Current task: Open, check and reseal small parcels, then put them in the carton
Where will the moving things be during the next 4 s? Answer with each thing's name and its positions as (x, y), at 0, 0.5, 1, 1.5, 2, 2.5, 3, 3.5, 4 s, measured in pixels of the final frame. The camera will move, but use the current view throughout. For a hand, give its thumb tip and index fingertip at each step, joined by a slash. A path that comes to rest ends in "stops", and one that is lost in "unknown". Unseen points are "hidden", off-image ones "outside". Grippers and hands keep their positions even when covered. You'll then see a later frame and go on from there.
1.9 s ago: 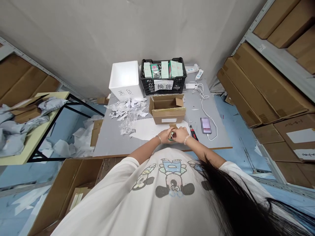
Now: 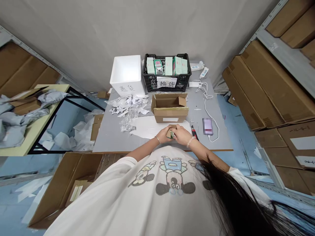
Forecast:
green and white product box: (171, 133) (170, 134) (169, 132) (169, 133) (169, 133) (170, 133) (171, 117) (166, 48) (148, 54)
left hand: (174, 140)/(174, 128) (172, 141)/(172, 129) (169, 141)/(163, 126) (170, 140)/(168, 133) (168, 138)/(166, 135) (170, 140)/(166, 138) (165, 111)/(159, 109) (154, 105)/(154, 107) (145, 109)/(145, 113)
right hand: (175, 138)/(171, 131) (171, 138)/(169, 132) (179, 133)/(179, 129) (174, 131)/(175, 123) (172, 137)/(170, 137) (172, 142)/(172, 132) (178, 134)/(178, 120) (167, 64)/(172, 57) (145, 65)/(151, 62)

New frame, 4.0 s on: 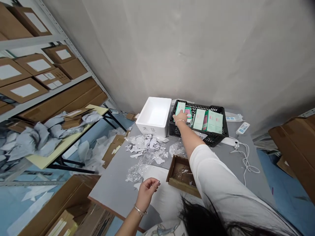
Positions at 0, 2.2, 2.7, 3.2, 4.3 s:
green and white product box: (181, 109) (182, 119) stops
opened brown cardboard shipping box: (184, 176) (185, 208) (189, 198) (190, 199) (189, 204)
right hand: (174, 115)/(181, 113) (213, 196)/(207, 195) (212, 216)/(216, 207) (210, 215)/(215, 208) (215, 219)/(215, 212)

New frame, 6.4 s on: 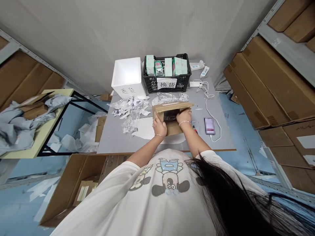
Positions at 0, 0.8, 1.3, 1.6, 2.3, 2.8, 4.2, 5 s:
opened brown cardboard shipping box: (171, 117) (162, 121) (166, 136) (167, 138) (163, 134) (148, 142) (127, 132) (113, 133)
left hand: (163, 123)/(155, 115) (145, 128)/(147, 126) (144, 143)/(144, 146) (149, 136)/(145, 139) (144, 139)/(145, 139) (124, 162)/(124, 159) (77, 151)/(80, 150) unknown
right hand: (179, 114)/(190, 109) (185, 134)/(179, 125) (178, 147)/(177, 140) (182, 137)/(187, 133) (183, 129)/(182, 128) (160, 129)/(158, 128) (91, 124)/(93, 122) unknown

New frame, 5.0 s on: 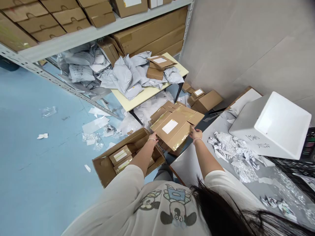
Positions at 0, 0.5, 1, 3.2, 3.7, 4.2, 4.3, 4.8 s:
opened brown cardboard shipping box: (170, 128) (164, 121) stops
small brown parcel with yellow tape: (124, 165) (124, 165) (124, 165) (124, 166) (123, 167) (115, 185) (116, 198) outside

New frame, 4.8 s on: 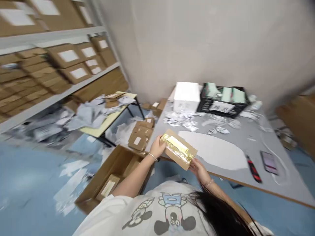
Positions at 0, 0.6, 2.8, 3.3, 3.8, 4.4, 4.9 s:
small brown parcel with yellow tape: (178, 149) (232, 146) hidden hidden (230, 146) stops
small brown parcel with tape over white label: (108, 187) hidden (112, 188) (118, 190) (137, 161) (204, 141) (208, 140)
left hand: (165, 143)/(164, 136) (234, 142)/(229, 132) (111, 196)/(108, 199) (111, 198)/(108, 202) (124, 156)/(122, 149) (209, 133)/(206, 127) (213, 135)/(209, 126)
right hand: (192, 159)/(190, 159) (243, 158)/(239, 161) unknown

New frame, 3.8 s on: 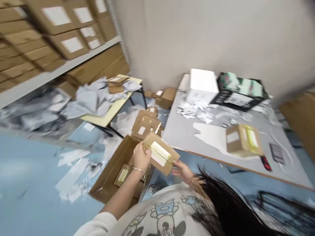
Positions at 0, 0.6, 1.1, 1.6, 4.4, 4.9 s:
small brown parcel with tape over white label: (160, 154) (229, 135) stops
small brown parcel with clear tape: hidden hidden hidden hidden (130, 162) (188, 140)
left hand: (149, 149)/(145, 141) (231, 127)/(227, 121) (232, 129)/(227, 120) (170, 154)/(167, 151) unknown

